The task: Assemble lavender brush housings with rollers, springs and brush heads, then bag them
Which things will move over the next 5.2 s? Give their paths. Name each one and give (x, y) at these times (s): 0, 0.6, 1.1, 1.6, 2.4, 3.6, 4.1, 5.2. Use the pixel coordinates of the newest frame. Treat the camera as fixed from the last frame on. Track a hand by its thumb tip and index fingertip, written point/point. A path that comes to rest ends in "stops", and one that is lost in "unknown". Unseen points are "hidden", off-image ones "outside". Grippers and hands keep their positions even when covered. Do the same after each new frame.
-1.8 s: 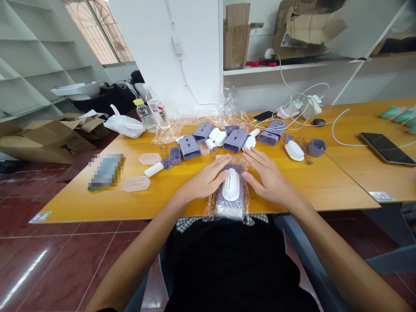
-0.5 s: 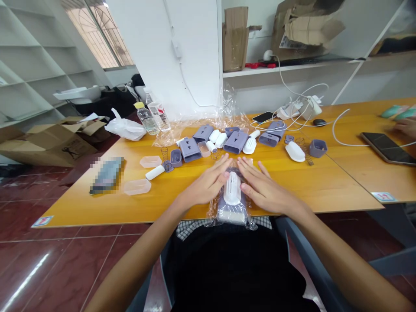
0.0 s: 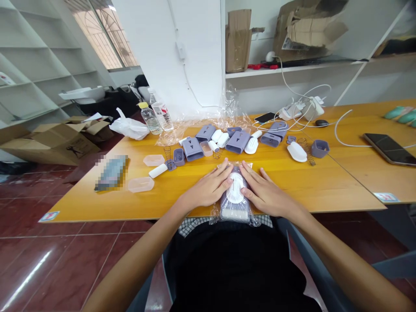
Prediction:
bagged lavender brush with white head: (235, 194) (237, 198) (237, 197) (241, 185) (225, 167) (224, 167) (224, 167) (219, 180)
left hand: (232, 181)/(233, 165) (232, 188)/(228, 168) (231, 188)/(228, 167) (257, 246)/(265, 218) (200, 179)/(204, 176) (195, 182)/(194, 169) (205, 176)/(204, 160) (215, 197)/(215, 173)
right hand: (239, 191)/(238, 164) (245, 197)/(246, 169) (247, 196)/(241, 180) (259, 175)/(250, 166) (253, 172)/(244, 161) (263, 175)/(260, 164) (261, 173)/(261, 154) (239, 193)/(234, 177)

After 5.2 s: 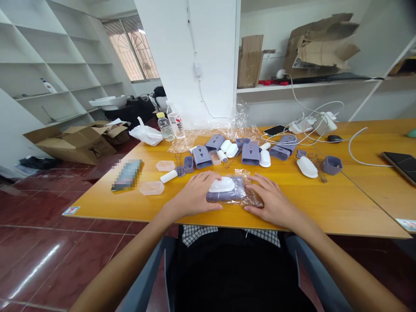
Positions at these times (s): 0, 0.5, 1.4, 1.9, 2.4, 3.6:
bagged lavender brush with white head: (226, 189) (229, 188) (215, 130) (194, 120) (185, 141) (186, 142)
empty clear plastic bag: (192, 139) (192, 139) (192, 139) (192, 139) (192, 139) (221, 128)
left hand: (221, 206)/(223, 182) (223, 201)/(231, 177) (213, 139)/(211, 131) (193, 128)/(185, 115) (188, 148)/(181, 136) (219, 128)/(222, 125)
right hand: (246, 204)/(241, 187) (242, 201)/(234, 173) (254, 159)/(252, 150) (256, 158)/(254, 151) (255, 160)/(253, 154) (254, 163)/(252, 160)

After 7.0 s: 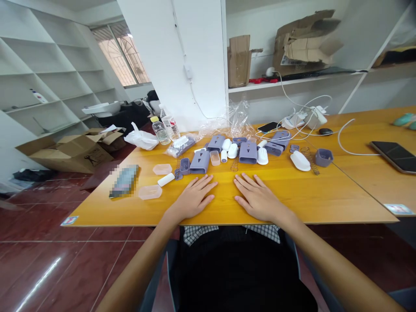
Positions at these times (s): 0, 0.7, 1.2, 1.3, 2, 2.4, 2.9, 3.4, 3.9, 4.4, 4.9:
lavender brush housing: (200, 161) (201, 160) (228, 186) (234, 187) (243, 179) (243, 178) (243, 181) (242, 181) (242, 181) (243, 180) (249, 183)
white roller: (166, 179) (166, 179) (166, 179) (166, 179) (168, 178) (188, 176) (218, 185) (220, 184) (220, 184) (218, 185) (222, 188)
left hand: (213, 196)/(218, 184) (208, 179)/(209, 169) (214, 199)/(222, 202) (219, 197)/(228, 202) (169, 180)/(170, 172) (190, 180)/(191, 172) (218, 181)/(217, 177) (209, 183)/(212, 172) (209, 183)/(214, 171) (217, 194)/(225, 179) (222, 201)/(223, 191)
right hand: (234, 197)/(231, 181) (235, 196)/(234, 178) (238, 198)/(234, 174) (240, 197)/(235, 178) (252, 188)/(246, 172) (252, 189)/(246, 173) (250, 191)/(251, 164) (263, 191)/(259, 172) (263, 191)/(258, 169) (248, 191)/(247, 162) (249, 194)/(245, 171)

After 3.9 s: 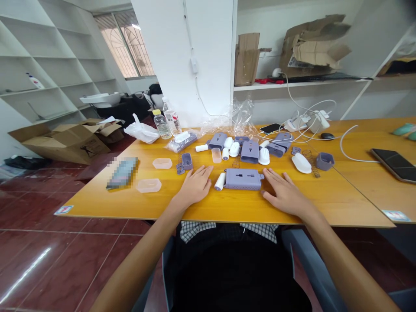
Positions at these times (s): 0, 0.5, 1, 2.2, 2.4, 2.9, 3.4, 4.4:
lavender brush housing: (243, 179) (243, 179) (249, 182) (249, 183) (248, 184) (247, 187) stops
white roller: (220, 181) (219, 182) (222, 185) (224, 184) (225, 184) (225, 188) stops
left hand: (209, 179)/(215, 168) (217, 191)/(227, 176) (222, 198)/(224, 188) (222, 195)/(218, 194) (224, 196)/(219, 194) (228, 202)/(225, 189) (228, 204)/(228, 194) (224, 198)/(225, 191)
right hand: (263, 190)/(260, 168) (248, 189)/(249, 161) (250, 193)/(247, 170) (249, 195)/(245, 171) (249, 196)/(245, 172) (248, 202)/(244, 177) stops

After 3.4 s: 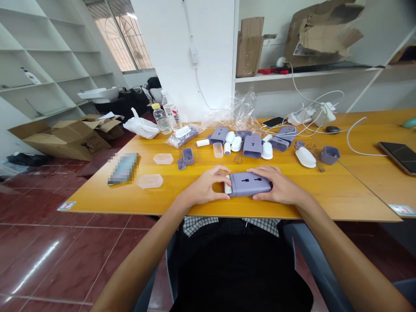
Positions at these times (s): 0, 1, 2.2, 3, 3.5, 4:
left hand: (230, 199)/(230, 189) (226, 193)/(227, 187) (226, 193)/(224, 189) (229, 194)/(227, 187) (229, 197)/(221, 192) (232, 197)/(231, 172)

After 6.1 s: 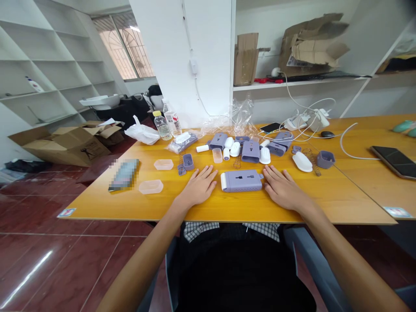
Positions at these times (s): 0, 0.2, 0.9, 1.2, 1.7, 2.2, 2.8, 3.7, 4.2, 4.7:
translucent pink cap: (151, 186) (151, 186) (151, 186) (151, 186) (181, 176) (213, 180) (220, 189) (223, 182) (222, 184) (222, 187)
left hand: (215, 182)/(218, 172) (215, 182)/(218, 172) (193, 186)/(194, 175) (145, 193)/(146, 178) (178, 182)/(177, 171) (209, 175)/(208, 174) (222, 193)/(222, 170) (226, 196)/(225, 172) (225, 199)/(224, 173) (227, 204)/(227, 175)
right hand: (265, 184)/(259, 170) (265, 184)/(260, 170) (265, 183)/(260, 171) (264, 184)/(259, 170) (265, 184)/(259, 169) (266, 181)/(259, 168) (261, 185)/(254, 166) (246, 194)/(247, 173) (248, 195)/(248, 176) (247, 198)/(247, 178)

